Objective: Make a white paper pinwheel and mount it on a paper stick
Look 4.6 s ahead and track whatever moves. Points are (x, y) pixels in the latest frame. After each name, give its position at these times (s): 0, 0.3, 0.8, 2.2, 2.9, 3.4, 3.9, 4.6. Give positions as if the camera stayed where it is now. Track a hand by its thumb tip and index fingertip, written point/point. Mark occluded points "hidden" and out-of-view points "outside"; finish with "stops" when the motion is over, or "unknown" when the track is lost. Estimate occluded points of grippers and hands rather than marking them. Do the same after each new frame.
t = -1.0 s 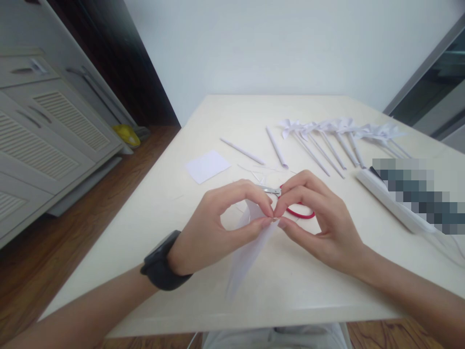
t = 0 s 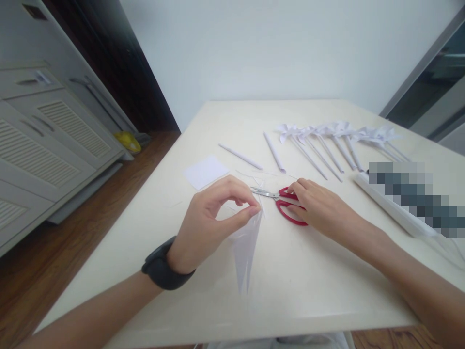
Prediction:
red-handled scissors: (278, 197) (279, 186) (273, 204) (273, 205) (273, 205) (273, 206) stops
left hand: (256, 209)/(258, 213) (253, 204)/(254, 208) (251, 202)/(254, 201) (249, 204)/(250, 205) (244, 208)/(248, 205) (242, 207)/(249, 205) (241, 207)/(249, 209) (243, 211)/(248, 213)
right hand: (290, 204)/(292, 201) (290, 200)/(289, 190) (271, 224)/(286, 206) (270, 223)/(280, 201) (270, 226)/(281, 203) stops

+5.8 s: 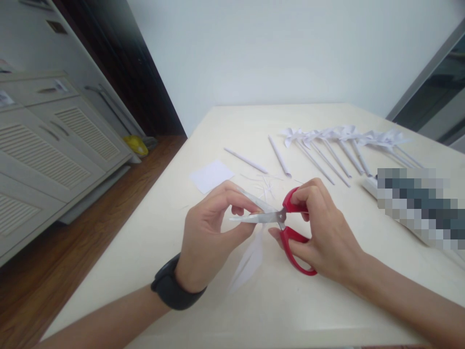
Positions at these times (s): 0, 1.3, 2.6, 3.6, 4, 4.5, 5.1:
white paper square with diagonal slits: (249, 256) (251, 251) (240, 240) (242, 252) (249, 229) (252, 219) (270, 251)
red-handled scissors: (283, 216) (285, 204) (276, 207) (279, 209) stops
left hand: (253, 218)/(258, 218) (257, 213)/(260, 217) (251, 200)/(250, 203) (252, 202)/(250, 205) (247, 194)/(244, 195) (239, 185)/(243, 186) (266, 217)/(264, 217)
right hand: (279, 230)/(293, 211) (284, 218)/(295, 204) (286, 216)/(284, 207) (285, 212)/(278, 205) (285, 207)/(277, 214) (287, 202)/(287, 211) (284, 207)/(287, 213)

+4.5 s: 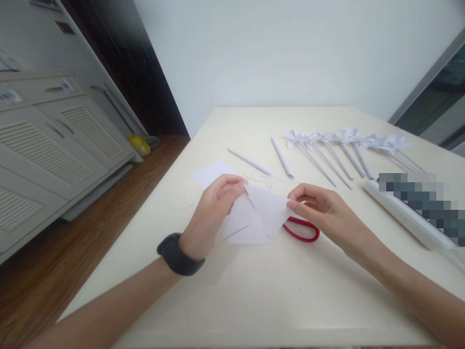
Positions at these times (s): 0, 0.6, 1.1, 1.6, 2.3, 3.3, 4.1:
white paper square with diagonal slits: (256, 218) (274, 249) (275, 245) (279, 257) (283, 249) (279, 253) (274, 249)
left hand: (244, 185)/(248, 185) (270, 217)/(268, 216) (277, 221)/(275, 222) (276, 222)/(277, 227) (276, 218)/(276, 220) (275, 220)/(278, 227) (273, 220)/(275, 226)
right hand: (291, 202)/(291, 211) (288, 207)/(291, 213) (286, 217)/(286, 220) (285, 225)/(280, 223) (293, 221)/(279, 217) (284, 221)/(282, 221) (286, 219)/(285, 225)

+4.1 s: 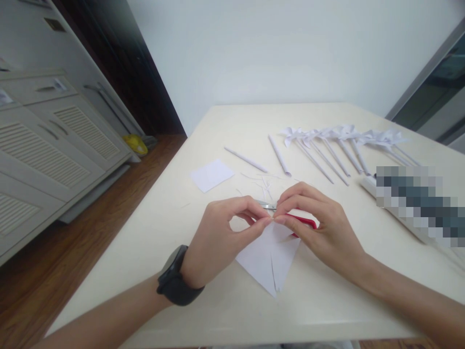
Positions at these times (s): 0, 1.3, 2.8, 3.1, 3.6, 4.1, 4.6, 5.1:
white paper square with diagonal slits: (270, 248) (277, 252) (298, 255) (301, 289) (286, 312) (268, 313) (265, 296) (259, 297)
left hand: (269, 219)/(270, 225) (272, 220)/(277, 226) (275, 234)/(264, 242) (280, 244)/(270, 249) (281, 265)/(278, 258) (284, 260)/(287, 233) (277, 239)/(278, 237) (272, 231)/(273, 235)
right hand: (281, 218)/(280, 223) (283, 226)/(279, 225) (289, 225)/(298, 208) (301, 202)/(295, 196) (279, 260)/(276, 252) (282, 259)/(280, 260) (287, 235)/(285, 235) (285, 230)/(283, 234)

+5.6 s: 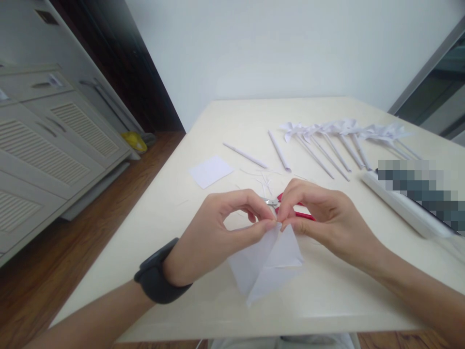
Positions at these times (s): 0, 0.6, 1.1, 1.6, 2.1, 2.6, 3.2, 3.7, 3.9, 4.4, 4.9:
white paper square with diagonal slits: (264, 262) (267, 260) (264, 269) (263, 269) (265, 265) (265, 267) (269, 261) (278, 269) (273, 251) (274, 247) (269, 240)
left hand: (274, 223)/(275, 227) (274, 228)/(275, 231) (275, 227)/(275, 231) (272, 225)/(274, 228) (278, 228)/(277, 229) (278, 229)/(278, 236) (279, 228)/(282, 225) (278, 223)/(278, 222) (275, 221)/(277, 215) (270, 216)/(277, 217) (260, 199)/(262, 204)
right hand: (284, 224)/(284, 225) (281, 227)/(286, 228) (284, 224)/(287, 227) (285, 221)/(284, 225) (286, 220)/(283, 224) (286, 223)/(284, 229) (287, 218)/(286, 224) (287, 218)/(284, 220) (287, 217)/(286, 220) (287, 212)/(286, 207) (296, 207)/(298, 203)

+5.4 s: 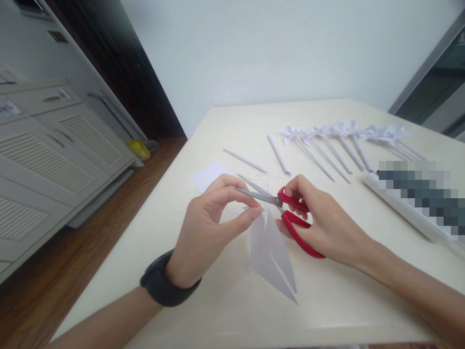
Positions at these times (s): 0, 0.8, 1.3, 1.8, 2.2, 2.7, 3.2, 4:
white paper square with diagonal slits: (270, 250) (272, 247) (271, 250) (274, 247) (273, 247) (271, 245) (269, 247) (269, 241)
red-handled scissors: (280, 202) (280, 210) (283, 212) (284, 210) (283, 211) (282, 211) (283, 213) (291, 201)
right hand: (283, 220)/(292, 206) (281, 227)/(287, 206) (287, 224)/(292, 208) (284, 223)/(294, 205) (286, 227)/(291, 205) (291, 226)/(289, 204) (288, 225)/(294, 206) (297, 210)/(297, 200)

